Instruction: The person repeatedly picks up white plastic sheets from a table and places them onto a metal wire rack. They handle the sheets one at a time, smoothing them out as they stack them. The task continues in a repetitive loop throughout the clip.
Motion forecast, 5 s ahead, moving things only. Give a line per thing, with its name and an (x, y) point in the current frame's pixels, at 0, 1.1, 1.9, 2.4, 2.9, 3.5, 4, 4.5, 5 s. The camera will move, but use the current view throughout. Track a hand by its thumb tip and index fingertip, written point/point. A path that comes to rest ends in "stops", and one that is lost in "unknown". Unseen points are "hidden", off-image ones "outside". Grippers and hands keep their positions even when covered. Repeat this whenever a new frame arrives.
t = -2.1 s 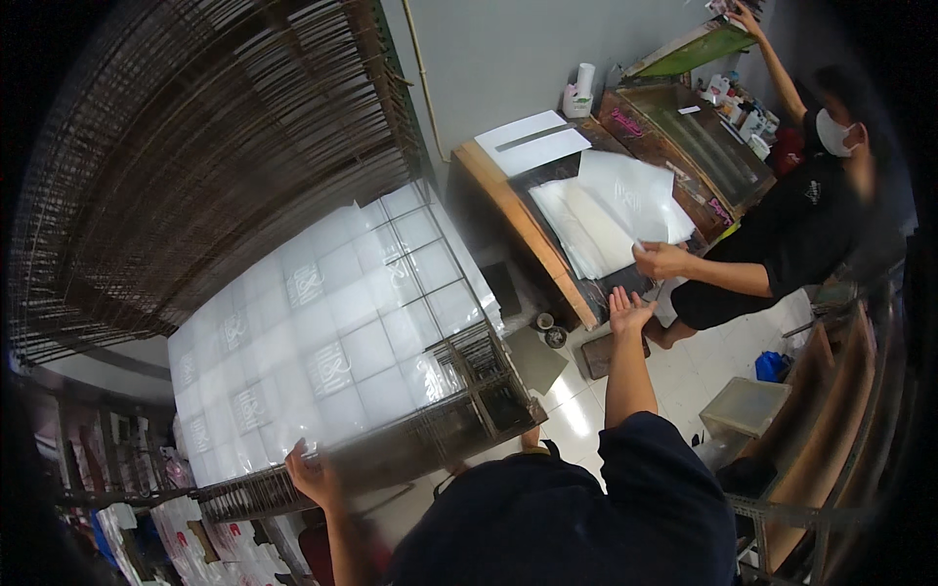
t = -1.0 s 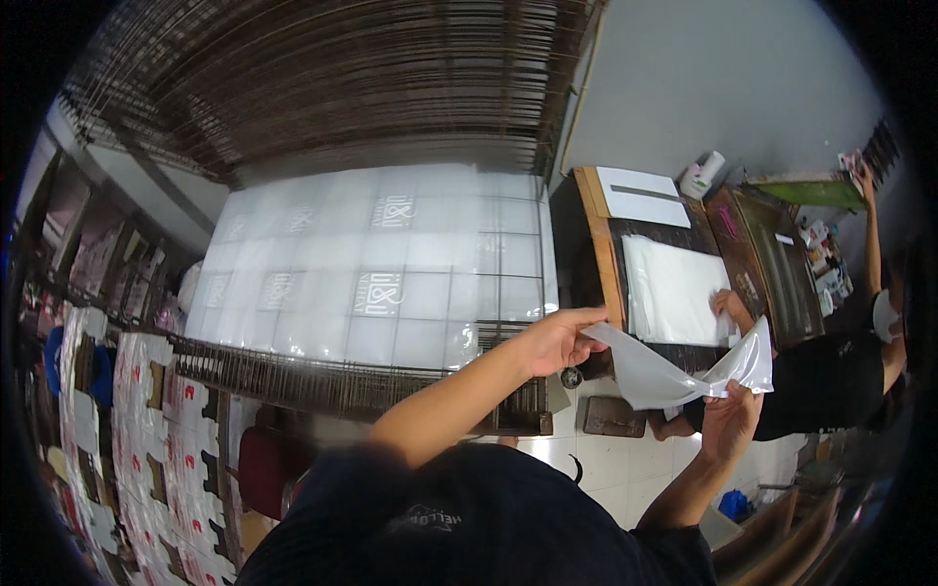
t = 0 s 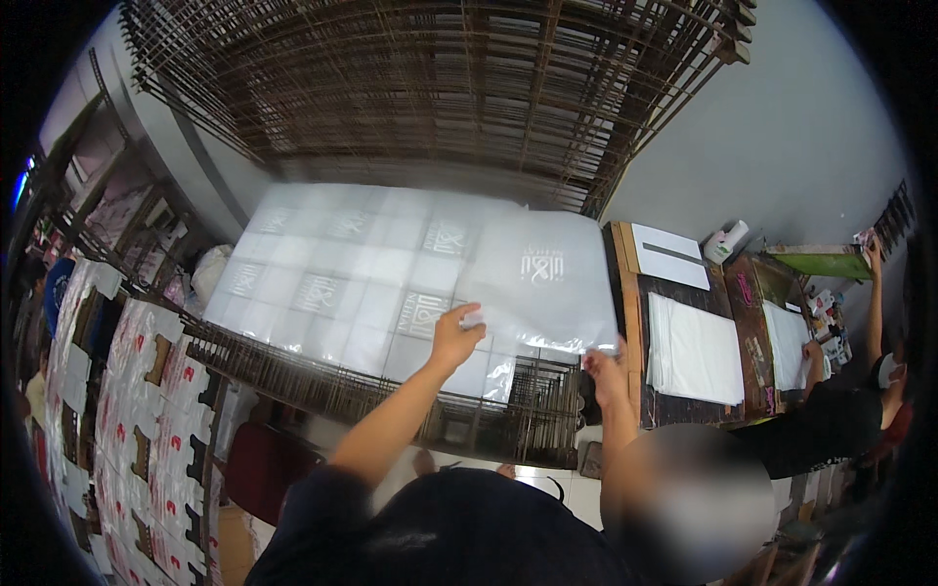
metal wire rack shelf: (437, 103) (437, 103) (437, 103) (437, 103) (452, 84) (461, 262) (393, 306) stops
left hand: (483, 329)/(477, 306) (430, 331)/(422, 316) (386, 304)/(377, 284) outside outside (321, 372)/(320, 362) (403, 424)/(405, 406) (430, 419)/(434, 399) (363, 447)/(350, 422)
right hand: (591, 352)/(610, 332) (587, 353)/(594, 343) (592, 351)/(602, 345) (640, 448)/(643, 448) (578, 514)/(580, 516) (580, 510)/(581, 511) (570, 520)/(569, 523) (608, 487)/(607, 490) (701, 427)/(686, 417)

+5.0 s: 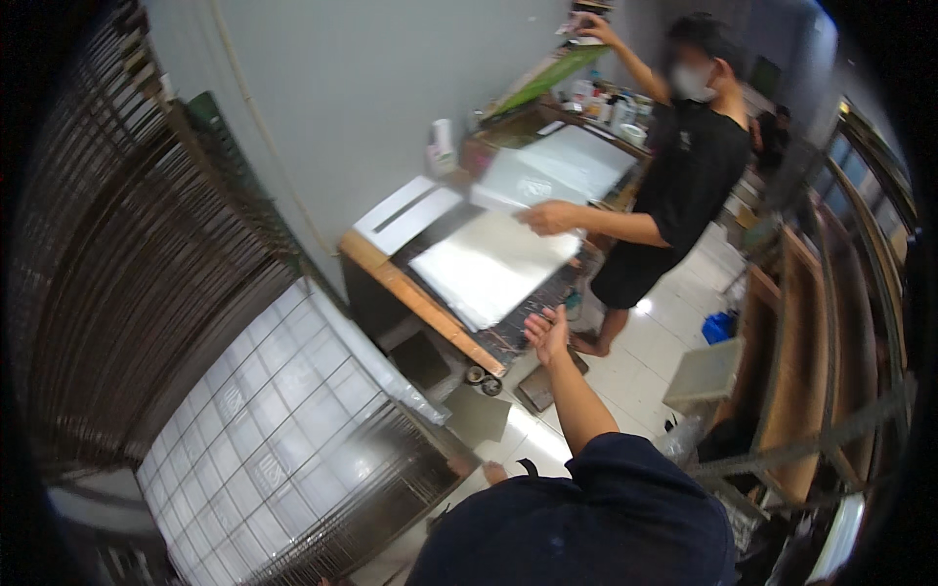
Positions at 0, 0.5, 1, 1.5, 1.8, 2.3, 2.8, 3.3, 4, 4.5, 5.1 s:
translucent white plastic sheet with logo: (525, 182) (476, 260) (456, 225) (186, 488) outside (139, 543) (162, 488) stops
left hand: outside/(327, 584) outside outside outside outside outside outside outside outside (358, 550)/(345, 545) (386, 539)/(373, 536)
right hand: (561, 306)/(543, 310) (539, 287)/(506, 271) (449, 206)/(455, 181) (208, 465)/(188, 470) (123, 569)/(129, 583) (140, 492)/(128, 480) (189, 471)/(180, 452) (196, 466)/(189, 449) (232, 450)/(229, 433) (538, 368)/(542, 363) (546, 292)/(530, 286)

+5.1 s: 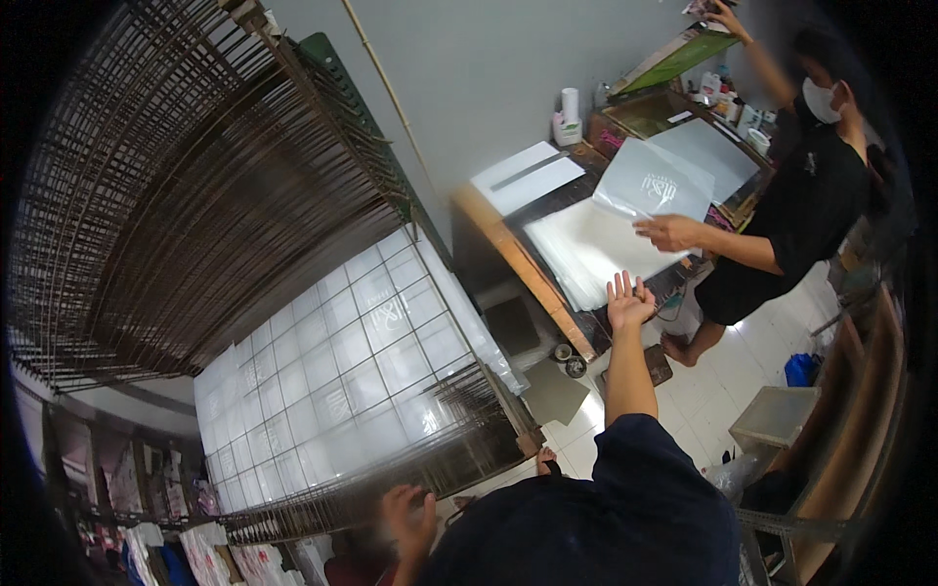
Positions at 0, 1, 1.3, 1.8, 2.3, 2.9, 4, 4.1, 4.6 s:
translucent white plastic sheet with logo: (655, 188) (655, 323) (659, 368) (270, 406) (252, 379) (258, 374) stops
left hand: (429, 497)/(417, 492) (538, 315)/(570, 345) (550, 329)/(554, 323) (222, 422)/(225, 415) (241, 429)/(232, 426) (246, 426)/(245, 423) (306, 480)/(289, 472) (317, 487)/(299, 478) (360, 495)/(342, 487)
right hand: (652, 286)/(637, 276) (698, 304)/(706, 268) (691, 349)/(693, 286) (331, 346)/(317, 308) (325, 334)/(318, 321) (331, 336)/(326, 322) (473, 342)/(482, 324) (503, 342)/(514, 326) (625, 432)/(634, 428)

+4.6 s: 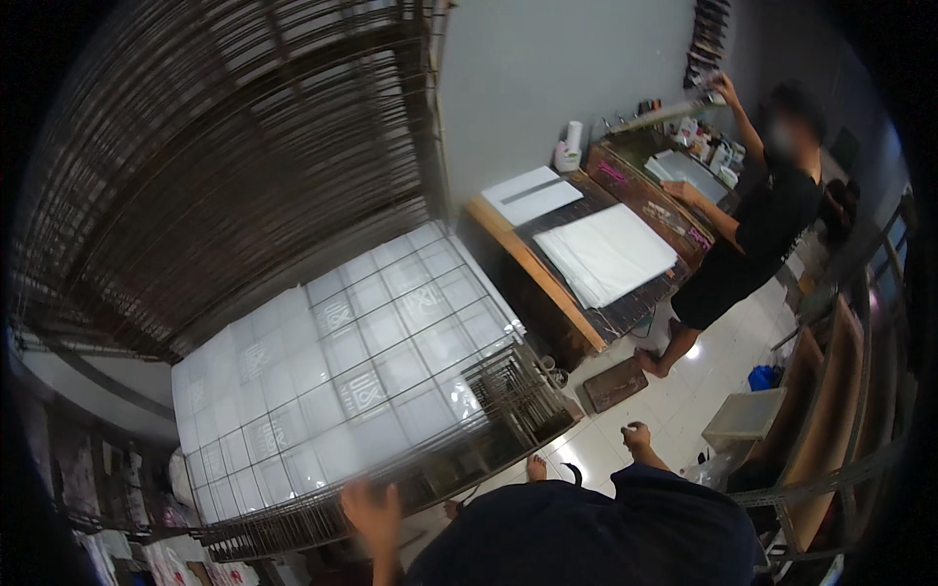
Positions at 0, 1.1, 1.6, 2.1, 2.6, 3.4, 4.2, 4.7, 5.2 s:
translucent white plastic sheet with logo: hidden (606, 269) (634, 263) (559, 457) (381, 480) (321, 477) (316, 470) (398, 503) (313, 350)
left hand: (390, 488)/(369, 480) (459, 477)/(438, 470) (552, 395)/(581, 412) (500, 353)/(591, 349) (280, 421)/(346, 383) (238, 457)/(280, 406) (239, 455)/(284, 401) (310, 520)/(354, 488) (250, 412)/(248, 396)
right hand: (622, 425)/(628, 423) (603, 297)/(596, 295) (650, 256)/(656, 241) (741, 363)/(733, 316) (616, 390)/(612, 343) (537, 409)/(522, 340) (521, 431)/(509, 376) (541, 421)/(507, 338) (401, 244)/(383, 223)

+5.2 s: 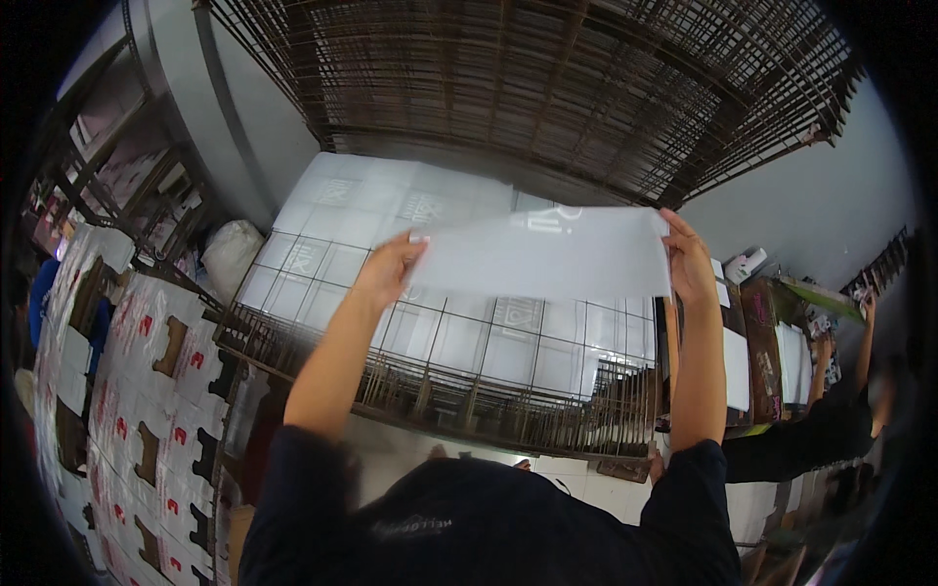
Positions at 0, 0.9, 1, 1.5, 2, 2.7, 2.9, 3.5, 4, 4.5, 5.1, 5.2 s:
translucent white plastic sheet with logo: (542, 252) (530, 242) (533, 244) (531, 239) stops
translucent white plastic sheet with logo: hidden hidden hidden hidden hidden hidden (805, 362) (805, 362) (733, 366) (765, 418) (790, 406) (795, 397)
left hand: (420, 248)/(420, 233) (448, 247)/(441, 225) (445, 247)/(435, 220) (401, 357)/(385, 333) (393, 389)/(378, 370) (462, 412)/(450, 391) (503, 415)/(493, 391) (553, 429)/(543, 403) (596, 439)/(587, 414) (686, 366)/(698, 401) (671, 305)/(669, 302) (637, 291)/(638, 283)
right hand: (671, 243)/(664, 217) (607, 287)/(610, 274) (605, 285)/(608, 272) (604, 285)/(609, 271) (601, 282)/(607, 272) (660, 313)/(666, 305) (696, 366)/(703, 359) (713, 420)/(708, 394) (705, 375)/(707, 377) (784, 418)/(786, 404) (776, 449)/(782, 416) (768, 442)/(773, 402)

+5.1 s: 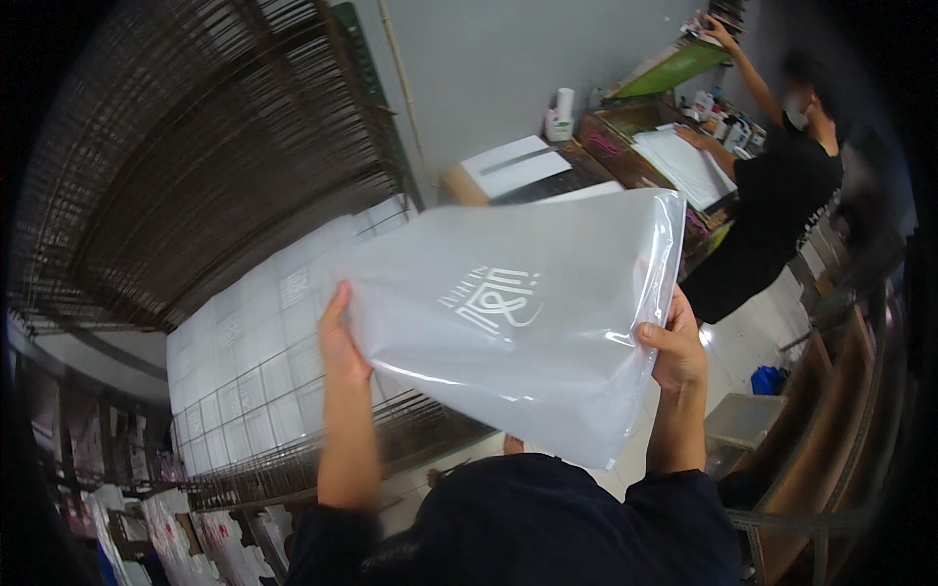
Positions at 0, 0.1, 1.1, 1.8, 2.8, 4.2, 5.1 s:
translucent white plastic sheet with logo: (506, 311) (421, 328) (165, 494) (193, 441) (195, 435) (205, 427) (205, 427)
translucent white plastic sheet with logo: hidden hidden hidden hidden hidden (571, 169) (585, 238)
left hand: (344, 287)/(364, 275) (281, 319)/(300, 299) (159, 482)/(156, 474) (197, 469)/(192, 471) (195, 478)/(187, 476) (302, 460)/(286, 451) (387, 431)/(375, 419)
right hand: (637, 331)/(637, 265) (594, 341)/(594, 264) (263, 404)/(249, 382) (257, 397)/(253, 384) (247, 402)/(245, 393) (458, 276)/(464, 261) (591, 271)/(590, 273)

